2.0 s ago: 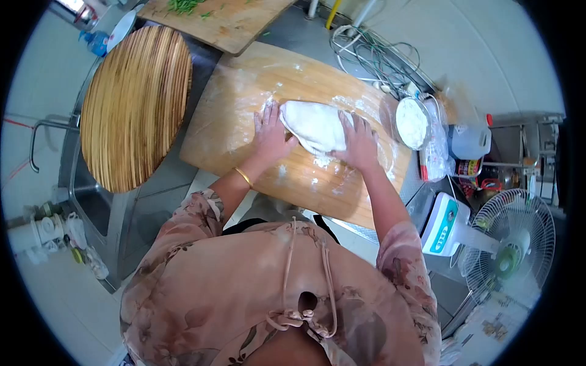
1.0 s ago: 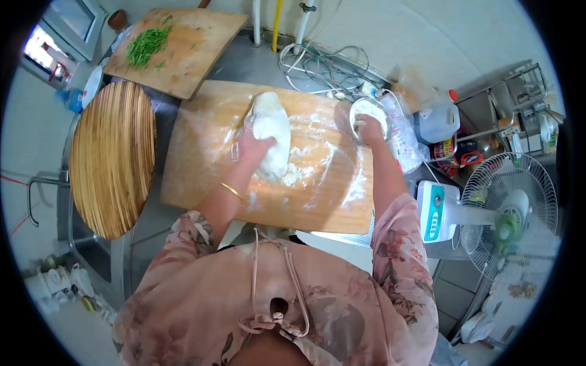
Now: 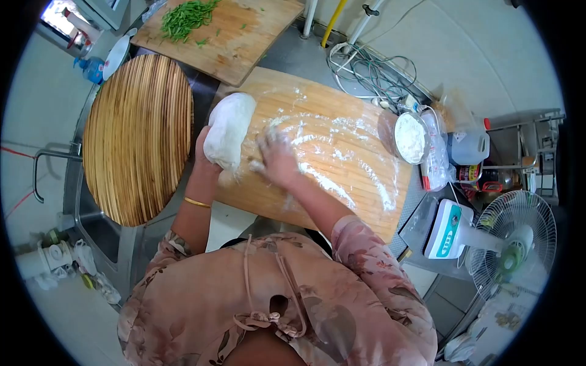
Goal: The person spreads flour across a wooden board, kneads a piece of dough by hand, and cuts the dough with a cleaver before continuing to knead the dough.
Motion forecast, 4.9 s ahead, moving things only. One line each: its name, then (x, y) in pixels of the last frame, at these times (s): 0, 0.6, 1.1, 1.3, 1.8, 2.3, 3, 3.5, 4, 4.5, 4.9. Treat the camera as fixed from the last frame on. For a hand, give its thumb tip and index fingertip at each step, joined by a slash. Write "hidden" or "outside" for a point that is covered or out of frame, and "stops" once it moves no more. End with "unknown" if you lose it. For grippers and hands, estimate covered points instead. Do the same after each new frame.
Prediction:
white dough: (230, 130) (235, 132) (241, 127) (246, 128) (338, 163) (333, 161) (333, 174) (331, 156) (330, 154) (330, 156) (327, 161)
left hand: (211, 126)/(229, 117) (221, 125)/(239, 120) (225, 118)/(243, 112) (232, 119)/(249, 113) (335, 190)/(335, 153) (341, 166)/(334, 126) (330, 182)/(332, 173) (327, 144)/(327, 129) (328, 182)/(337, 165) (330, 182)/(341, 169) (314, 155)/(314, 136)
right hand: (252, 162)/(259, 135) (347, 206)/(373, 188) (259, 150)/(266, 123) (263, 175)/(268, 146) (356, 148)/(345, 144) (339, 135)/(351, 120) (336, 171)/(340, 158) (336, 127)/(338, 116) (335, 158)/(340, 143) (336, 152)/(336, 148) (334, 165)/(335, 154)

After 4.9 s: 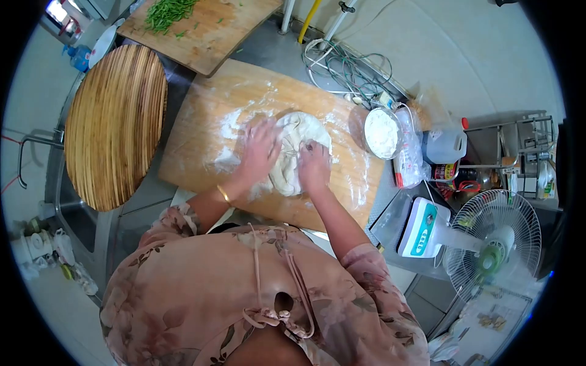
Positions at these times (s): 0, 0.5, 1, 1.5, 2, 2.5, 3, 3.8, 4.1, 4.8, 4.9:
white dough: (293, 152) (297, 156) (266, 168) (281, 151) (276, 165) (285, 140) (276, 157) (271, 165) (273, 141) (282, 114) (285, 106)
left hand: (279, 146)/(280, 127) (295, 138)/(289, 114) (253, 161)/(240, 143) (281, 121)/(276, 114) (276, 170)/(269, 149) (283, 110)/(276, 106) (276, 170)/(275, 150) (270, 171)/(266, 159) (272, 121)/(268, 113) (288, 119)/(297, 99) (292, 104)/(295, 89)
right hand: (300, 156)/(302, 146) (308, 182)/(317, 172) (277, 165)/(285, 169) (290, 119)/(299, 118) (279, 173)/(288, 156) (291, 114)/(297, 114) (277, 170)/(281, 151) (272, 174)/(277, 158) (278, 123)/(283, 120) (254, 222)/(243, 205) (232, 206)/(222, 184)

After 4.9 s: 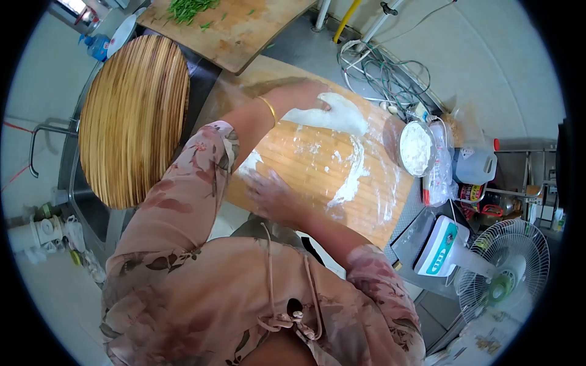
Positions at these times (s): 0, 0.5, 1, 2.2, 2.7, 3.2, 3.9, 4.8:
white dough: (319, 112) (327, 107) (324, 118) (317, 126) (304, 190) (316, 150) (317, 152) (317, 179)
left hand: (327, 110)/(330, 93) (328, 97)/(325, 83) (322, 141)/(342, 98) (318, 137)/(330, 114) (296, 208)/(303, 187) (328, 117)/(319, 119) (337, 146)/(333, 137) (304, 194)/(302, 197)
right hand: (255, 214)/(245, 191) (291, 152)/(312, 133) (338, 171)/(373, 156) (335, 174)/(346, 154) (307, 201)/(316, 181) (337, 124)/(342, 125) (339, 152)/(343, 145) (332, 164)/(332, 148)

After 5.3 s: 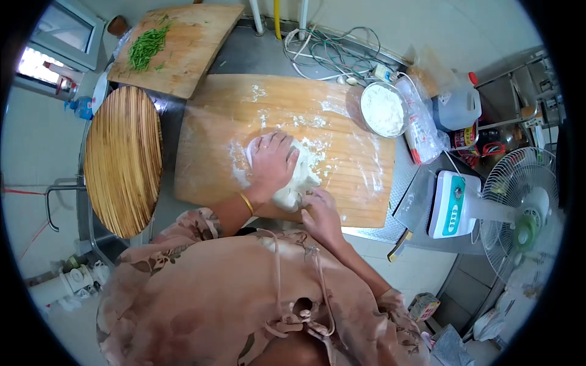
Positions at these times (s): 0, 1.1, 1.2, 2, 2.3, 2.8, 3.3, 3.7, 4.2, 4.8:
white dough: (288, 173) (270, 166) (272, 158) (269, 172) (268, 147) (263, 162) (268, 135) (267, 155) (274, 123) (276, 115)
left hand: (295, 152)/(290, 138) (269, 163)/(256, 147) (274, 157)/(268, 142) (268, 182)/(264, 163) (261, 125)/(259, 117) (263, 154)/(257, 143) (260, 109)/(257, 102) (278, 151)/(274, 140) (280, 101)/(277, 95) (279, 122)/(288, 96)
right hand: (303, 211)/(306, 196) (279, 159)/(286, 141) (275, 148)/(279, 135) (271, 184)/(274, 167) (267, 123)/(272, 117) (266, 160)/(272, 146) (267, 110)/(274, 108) (279, 147)/(284, 140) (288, 103)/(294, 94) (309, 152)/(336, 128)

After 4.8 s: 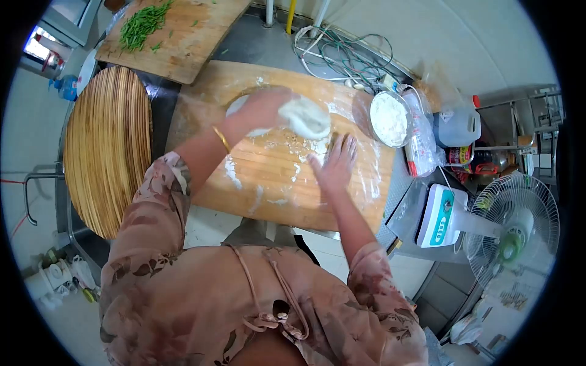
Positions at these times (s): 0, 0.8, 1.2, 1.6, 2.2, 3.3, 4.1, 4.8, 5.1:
white dough: (282, 114) (275, 92) (259, 131) (214, 150) (236, 155) (283, 161) (275, 143) (280, 140) (281, 136)
left hand: (285, 123)/(297, 96) (278, 84)/(275, 73) (247, 126)/(249, 111) (200, 147)/(206, 141) (220, 144)/(219, 125) (272, 110)/(271, 105) (266, 111)/(263, 102) (278, 114)/(274, 106) (288, 108)/(275, 95)
right hand: (311, 157)/(342, 135) (273, 142)/(286, 117) (379, 121)/(386, 101) (374, 118)/(374, 112) (256, 174)/(256, 148) (299, 111)/(301, 111) (275, 107)/(281, 107) (284, 116)/(287, 108) (300, 115)/(321, 105)

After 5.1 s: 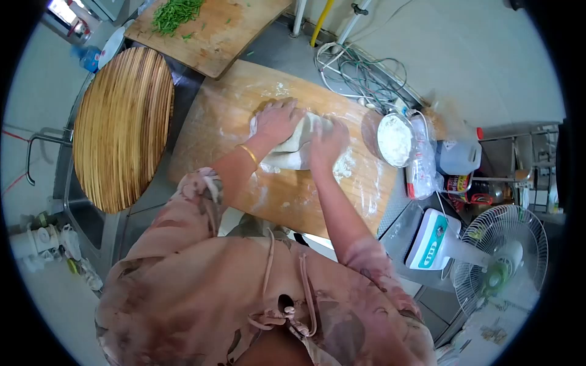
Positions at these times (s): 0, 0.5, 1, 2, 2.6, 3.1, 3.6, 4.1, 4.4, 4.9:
white dough: (293, 141) (298, 175) (303, 156) (302, 154) (302, 144) (299, 172) (301, 137) (295, 173) (297, 151) (301, 148)
left hand: (303, 116)/(292, 102) (297, 159)/(285, 145) (310, 115)/(304, 111) (307, 123)/(303, 117) (305, 120)/(302, 112) (299, 162)/(296, 151) (304, 105)/(299, 100) (295, 169)/(293, 156) (297, 123)/(294, 118) (279, 168)/(295, 142)
right hand: (314, 124)/(333, 118) (304, 167)/(315, 162) (310, 114)/(318, 113) (317, 123)/(319, 124) (313, 122)/(317, 116) (305, 165)/(312, 155) (312, 110)/(315, 109) (301, 168)/(306, 159) (304, 127)/(308, 125) (317, 174)/(321, 152)

